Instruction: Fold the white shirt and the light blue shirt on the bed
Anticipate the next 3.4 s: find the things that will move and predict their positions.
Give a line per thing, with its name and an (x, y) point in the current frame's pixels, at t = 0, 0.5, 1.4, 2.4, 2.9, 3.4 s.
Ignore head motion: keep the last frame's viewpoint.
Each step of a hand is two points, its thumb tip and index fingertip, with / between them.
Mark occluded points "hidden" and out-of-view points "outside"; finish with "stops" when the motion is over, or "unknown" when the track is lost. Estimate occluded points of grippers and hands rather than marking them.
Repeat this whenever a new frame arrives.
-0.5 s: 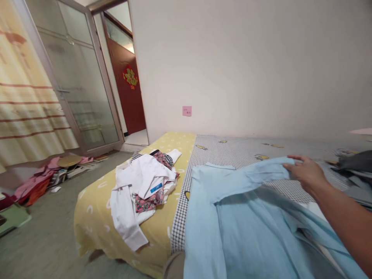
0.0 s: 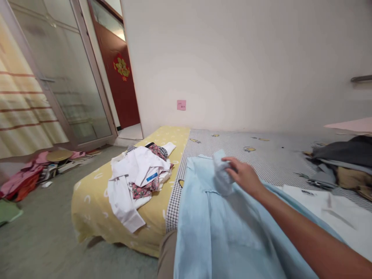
light blue shirt: (232, 225) (238, 236) (238, 236) (238, 236) (238, 236) (246, 202)
right hand: (228, 170)/(223, 162) (228, 266)/(225, 270) outside unknown

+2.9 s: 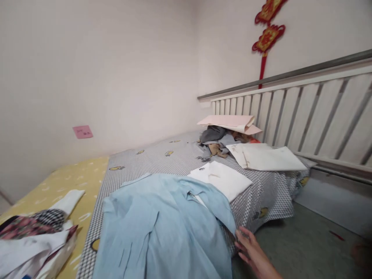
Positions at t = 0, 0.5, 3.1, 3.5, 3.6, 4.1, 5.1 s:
light blue shirt: (163, 229) (163, 224) (150, 237) (144, 231) (143, 228) (140, 230) (140, 237)
right hand: (237, 230)/(234, 233) (227, 183)/(231, 183) unknown

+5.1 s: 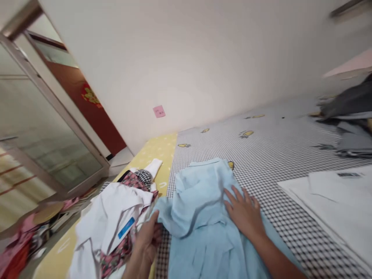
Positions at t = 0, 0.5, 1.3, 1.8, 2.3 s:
light blue shirt: (209, 225) (210, 218) (216, 221) (220, 219) (219, 221)
left hand: (161, 208)/(157, 221) (140, 199)/(146, 199) (209, 225)/(206, 204) (206, 211)/(207, 199) (205, 216)/(203, 202)
right hand: (229, 201)/(227, 190) (230, 199)/(229, 187) (234, 203)/(228, 189) (244, 193)/(237, 188) (248, 186)/(244, 181)

